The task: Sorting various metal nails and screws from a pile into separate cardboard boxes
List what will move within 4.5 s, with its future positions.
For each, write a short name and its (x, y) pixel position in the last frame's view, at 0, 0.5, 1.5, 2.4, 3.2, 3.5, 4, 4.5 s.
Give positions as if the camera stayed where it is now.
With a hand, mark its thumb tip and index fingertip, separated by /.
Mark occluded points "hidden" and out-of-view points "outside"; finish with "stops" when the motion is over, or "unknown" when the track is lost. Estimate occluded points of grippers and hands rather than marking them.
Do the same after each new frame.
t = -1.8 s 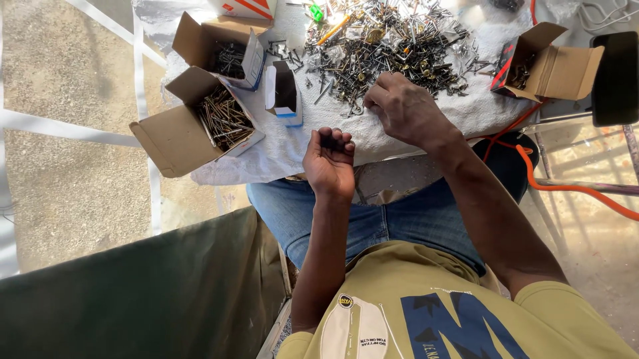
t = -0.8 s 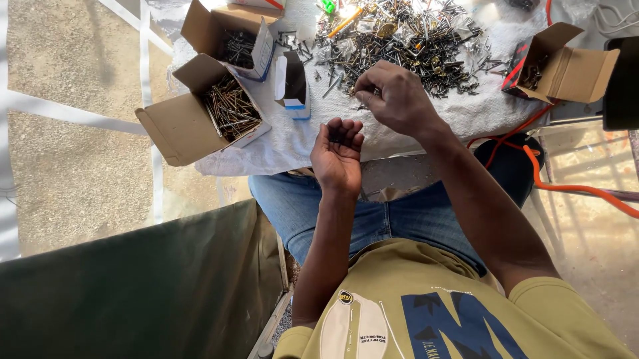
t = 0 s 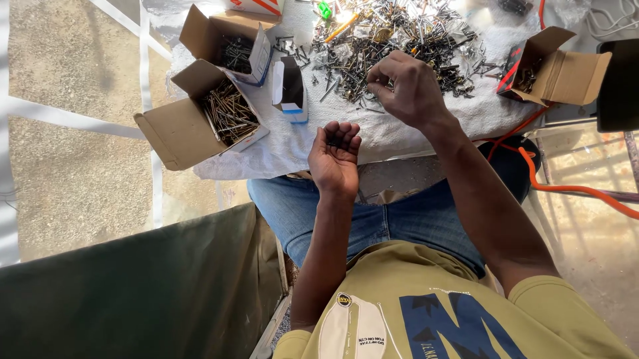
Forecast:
handful of small black screws: (337, 142) (338, 143) (351, 132) (358, 122) stops
left hand: (319, 129)/(335, 125) (319, 130)/(335, 125) (330, 119)/(352, 110) (339, 109)/(364, 95) stops
right hand: (370, 85)/(372, 85) (359, 105)/(366, 104) (390, 107)/(394, 99) (394, 93)/(396, 91) (398, 102)/(400, 102) (400, 98)/(404, 95) (398, 89)/(400, 88) (370, 107)/(369, 107)

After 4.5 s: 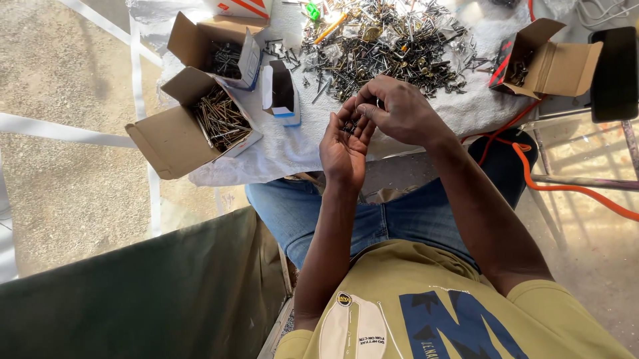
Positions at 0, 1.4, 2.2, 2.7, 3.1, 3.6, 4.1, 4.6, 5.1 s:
right hand: (360, 107)/(360, 108) (398, 92)/(399, 92) (404, 96)/(404, 96) (406, 99)/(403, 91) (400, 90)/(403, 90) (378, 100)/(378, 99) (398, 92)/(400, 95) (395, 96)/(389, 89) (391, 93)/(394, 92)

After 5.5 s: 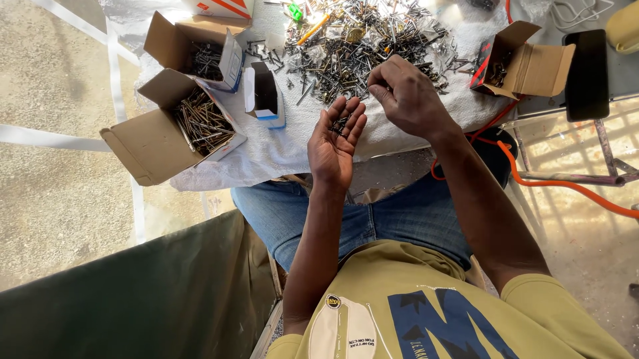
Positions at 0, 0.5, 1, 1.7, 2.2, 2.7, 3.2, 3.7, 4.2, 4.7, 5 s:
handful of small black screws: (338, 125) (339, 125) (340, 125) (339, 125) (343, 128) (345, 128) (375, 122) stops
black and red cardboard box: (502, 66) (502, 66) (502, 66) (502, 66) (502, 66) (502, 66) (502, 66) (513, 66) (517, 60) (527, 49) (537, 51)
left hand: (323, 112)/(345, 100) (321, 112)/(345, 99) (323, 112)/(345, 100) (323, 113)/(344, 100) (334, 115)/(342, 100) (344, 119)/(343, 102) (370, 113)/(378, 99) (364, 109)/(376, 97) stops
right hand: (372, 91)/(373, 91) (371, 96)/(373, 89) (371, 94)/(370, 94) (378, 84)/(378, 83) (365, 102)/(369, 95) (447, 96)/(452, 89) (430, 92)/(434, 89) (477, 86)/(500, 69) (500, 90)/(509, 82) (498, 78)/(508, 75) (445, 78)/(476, 53)

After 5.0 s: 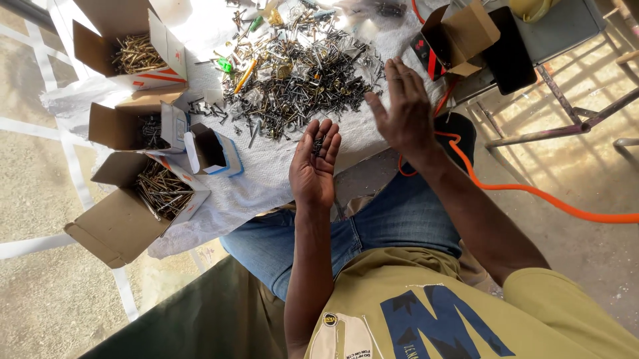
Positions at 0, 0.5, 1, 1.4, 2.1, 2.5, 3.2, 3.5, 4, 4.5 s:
right hand: (369, 90)/(391, 60) (323, 100)/(331, 63) (376, 105)/(397, 72) (396, 80)/(402, 71) (360, 96)/(360, 92) (389, 79)/(390, 69) (372, 60)/(371, 54) (392, 75)/(393, 71) (389, 70)/(390, 66) (334, 115)/(329, 113)

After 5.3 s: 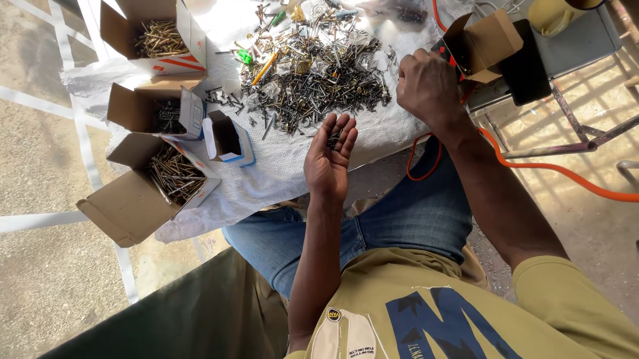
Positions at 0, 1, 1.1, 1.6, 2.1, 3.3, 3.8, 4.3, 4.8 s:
right hand: (405, 81)/(407, 77) (364, 67)/(365, 62) (365, 61)/(367, 59) (370, 105)/(370, 92) (373, 90)/(374, 87) (385, 88)/(382, 82) (381, 101)/(382, 90) (386, 88)/(385, 86) (354, 109)/(350, 107)

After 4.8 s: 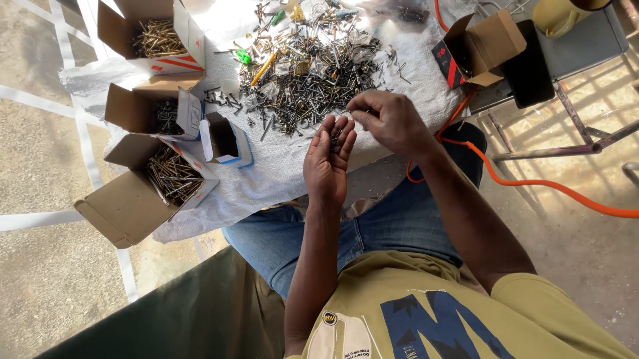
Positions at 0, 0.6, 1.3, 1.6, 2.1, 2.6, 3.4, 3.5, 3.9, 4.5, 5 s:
left hand: (325, 133)/(332, 118) (324, 134)/(331, 119) (324, 135)/(333, 119) (322, 134)/(331, 120) (321, 134)/(331, 119) (322, 134)/(332, 120) (312, 133)/(326, 119) (311, 133)/(326, 118) (296, 138)/(316, 113) (295, 184)/(314, 106) (220, 133)/(173, 130)
right hand: (353, 110)/(349, 108) (373, 97)/(372, 84) (387, 93)/(387, 90) (349, 115)/(348, 112) (375, 95)/(378, 79) (369, 96)/(369, 92) (331, 133)/(331, 129) (327, 130)/(325, 126) (346, 115)/(327, 114) (334, 118)/(316, 125) (336, 118)/(322, 124)

